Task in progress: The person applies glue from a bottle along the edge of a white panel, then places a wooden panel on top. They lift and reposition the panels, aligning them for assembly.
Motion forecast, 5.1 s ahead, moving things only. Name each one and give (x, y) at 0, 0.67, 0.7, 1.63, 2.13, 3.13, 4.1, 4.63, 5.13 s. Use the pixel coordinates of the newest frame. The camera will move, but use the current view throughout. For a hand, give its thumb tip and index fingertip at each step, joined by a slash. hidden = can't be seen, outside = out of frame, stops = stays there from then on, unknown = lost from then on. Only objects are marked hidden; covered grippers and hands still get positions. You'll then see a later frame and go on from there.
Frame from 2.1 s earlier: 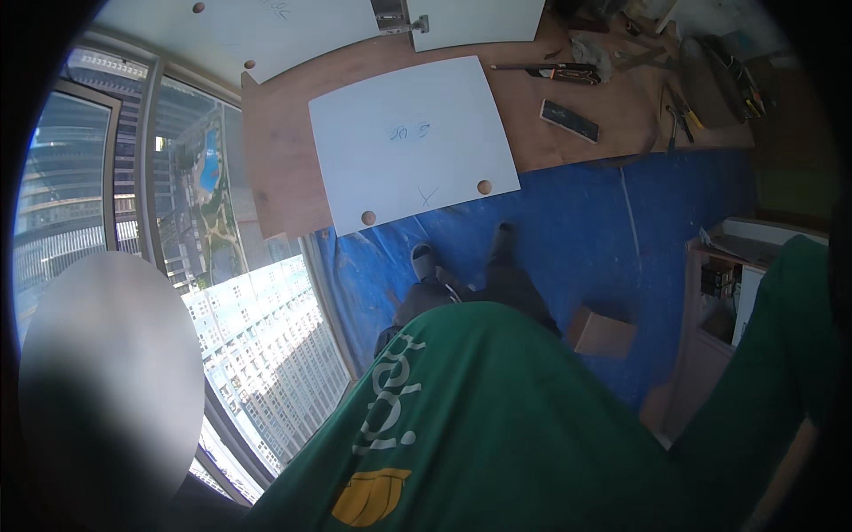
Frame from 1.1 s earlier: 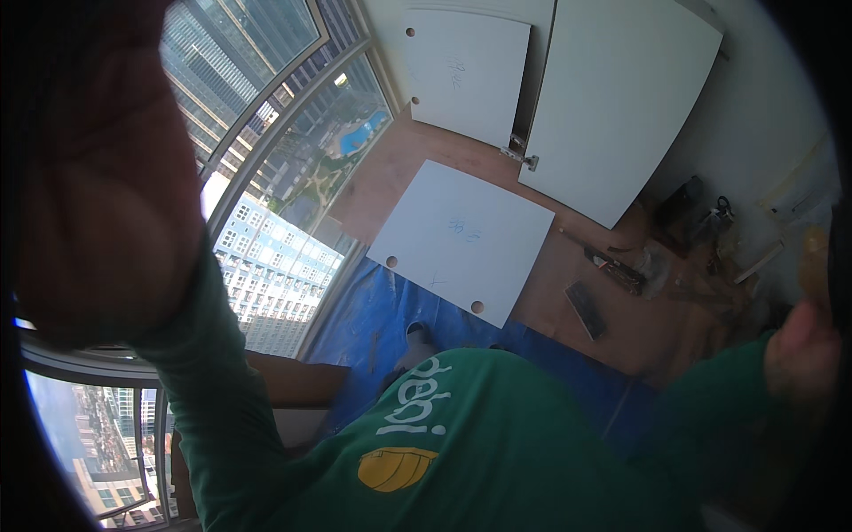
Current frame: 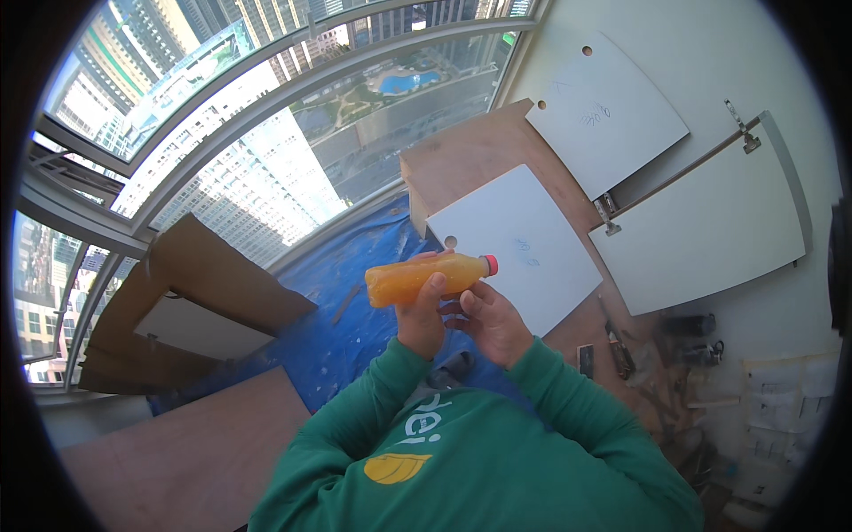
orange glue bottle with red cap: (429, 278) (355, 307) (359, 309) (391, 272) (399, 271) stops
left hand: (437, 275)/(433, 254) (360, 300)/(348, 291) (366, 303)/(353, 294) (406, 268)/(389, 259) (415, 268)/(399, 259) (418, 265)/(402, 255) (411, 266)/(399, 260) stops
right hand: (466, 294)/(450, 290) (481, 232)/(485, 210) (480, 224)/(485, 202) (486, 218)/(493, 196) unknown

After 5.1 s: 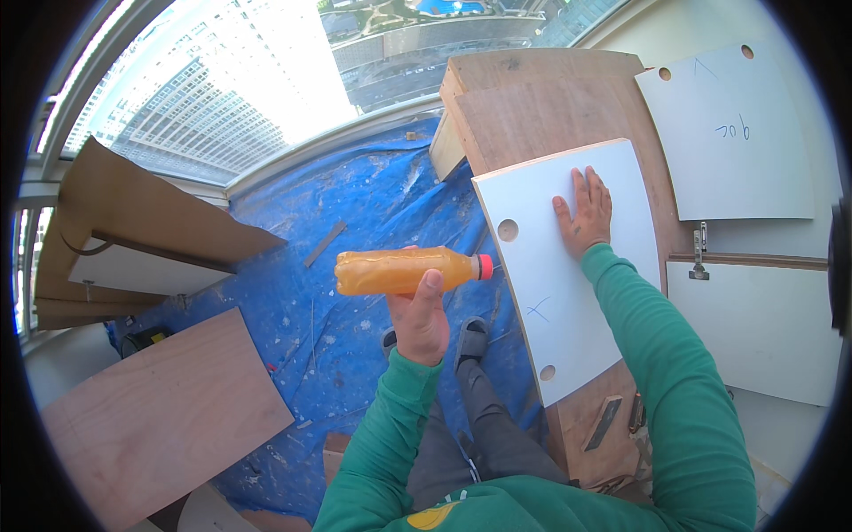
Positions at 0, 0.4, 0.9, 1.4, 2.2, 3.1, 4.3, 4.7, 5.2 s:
orange glue bottle with red cap: (410, 271) (411, 270) (408, 267) (409, 268) (410, 266) (436, 280) (445, 275) (444, 272) (428, 274)
left hand: (429, 273)/(412, 248) (432, 272)/(412, 247) (427, 268)/(407, 245) (429, 269)/(410, 245) (431, 265)/(413, 242) (439, 275)/(445, 261) (465, 271)/(450, 255) (463, 269)/(453, 255) (432, 269)/(425, 255)

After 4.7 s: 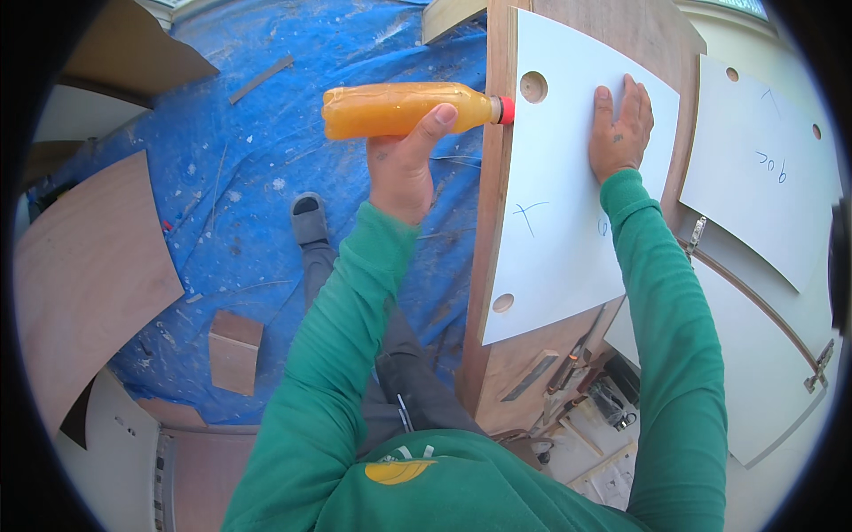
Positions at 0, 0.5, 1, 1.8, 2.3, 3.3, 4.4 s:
orange glue bottle with red cap: (414, 109) (386, 106) (403, 97) (413, 87) (408, 92) (410, 91) (416, 112)
left hand: (448, 111)/(436, 91) (398, 97)/(392, 80) (415, 89)/(416, 76) (446, 88)/(427, 66) (436, 87)/(420, 70) (448, 88)/(431, 70) (455, 113)/(438, 90)

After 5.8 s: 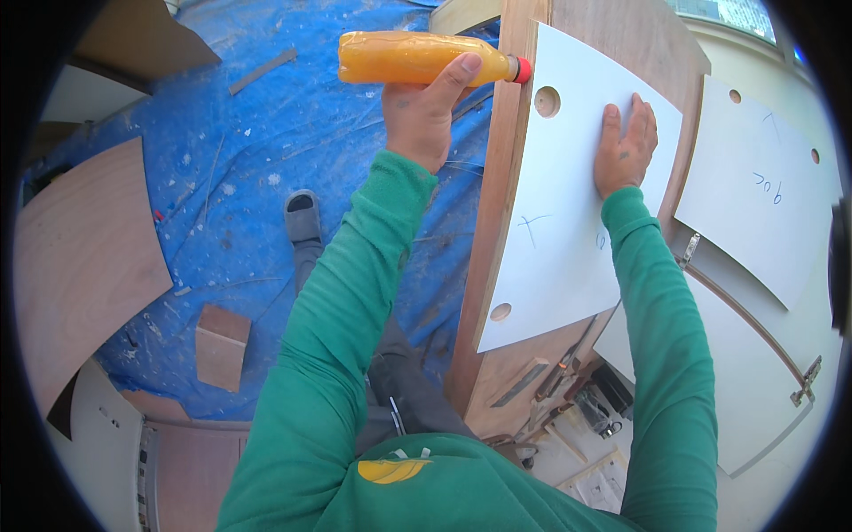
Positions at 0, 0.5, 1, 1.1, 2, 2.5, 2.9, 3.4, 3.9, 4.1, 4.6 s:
orange glue bottle with red cap: (431, 60) (431, 94) (425, 109) (427, 112) (397, 148) (403, 63) (418, 55) (425, 59) (428, 56) (428, 73) (427, 57)
left hand: (471, 65)/(455, 47) (476, 108)/(455, 82) (463, 118)/(446, 95) (460, 124)/(445, 102) (429, 157)/(416, 128) (432, 64)/(423, 44) (444, 54)/(437, 39) (440, 50)/(440, 48) (447, 47)/(444, 41) (453, 69)/(440, 55) (468, 63)/(443, 40)

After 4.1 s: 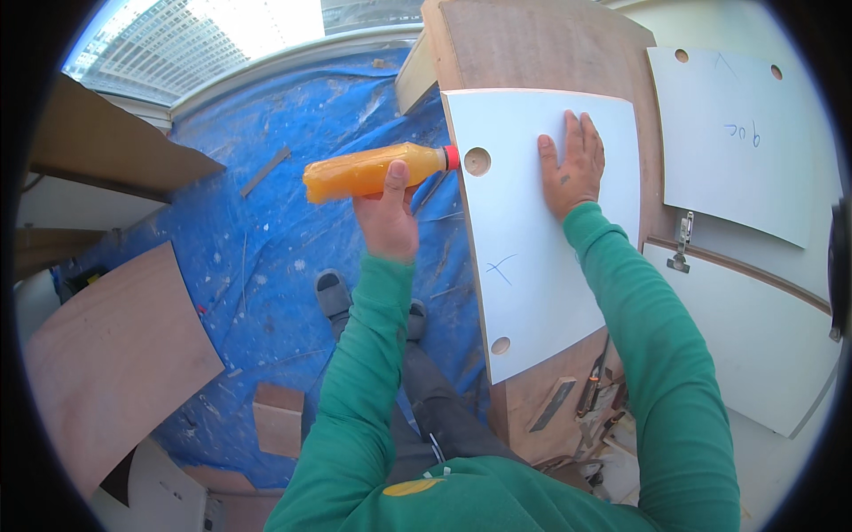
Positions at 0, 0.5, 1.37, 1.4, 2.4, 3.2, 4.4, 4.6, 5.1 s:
orange glue bottle with red cap: (378, 170) (373, 157) (386, 187) (384, 179) (384, 177) (374, 132) (375, 142) (379, 156) (379, 153)
left hand: (394, 163)/(385, 149) (404, 153)/(382, 136) (410, 181)/(398, 167) (410, 175)/(398, 162) (413, 175)/(398, 159) (379, 118)/(386, 112) (406, 135)/(390, 120) (409, 150)/(394, 136) (405, 145)/(394, 131)

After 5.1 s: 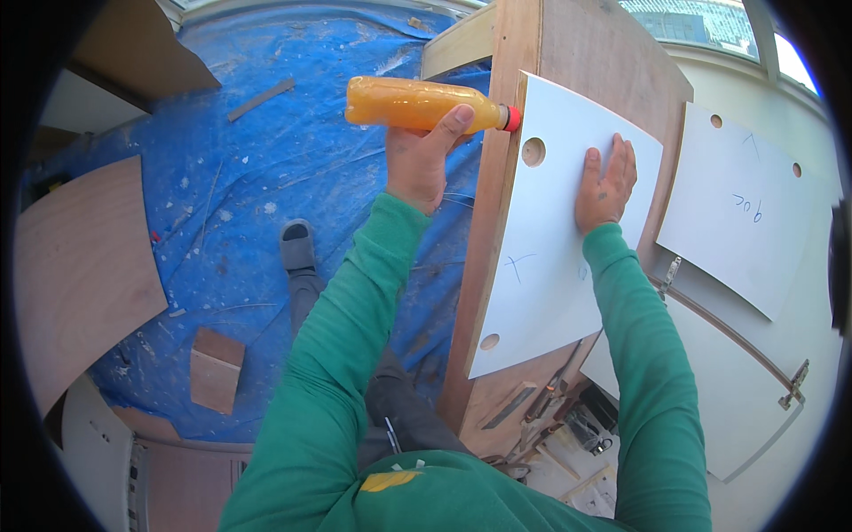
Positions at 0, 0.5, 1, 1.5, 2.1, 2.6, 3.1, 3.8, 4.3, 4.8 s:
orange glue bottle with red cap: (429, 106) (431, 84) (436, 51) (436, 66) (436, 72) (432, 127) (424, 141) (430, 65) (431, 60) (429, 96)
left hand: (464, 107)/(450, 89) (473, 86)/(457, 69) (480, 53)/(465, 39) (484, 75)/(465, 56) (488, 83)/(471, 63) (473, 133)/(460, 114) (458, 149)/(442, 128) (447, 51)/(446, 48) (457, 52)/(451, 44) (467, 99)/(452, 79)

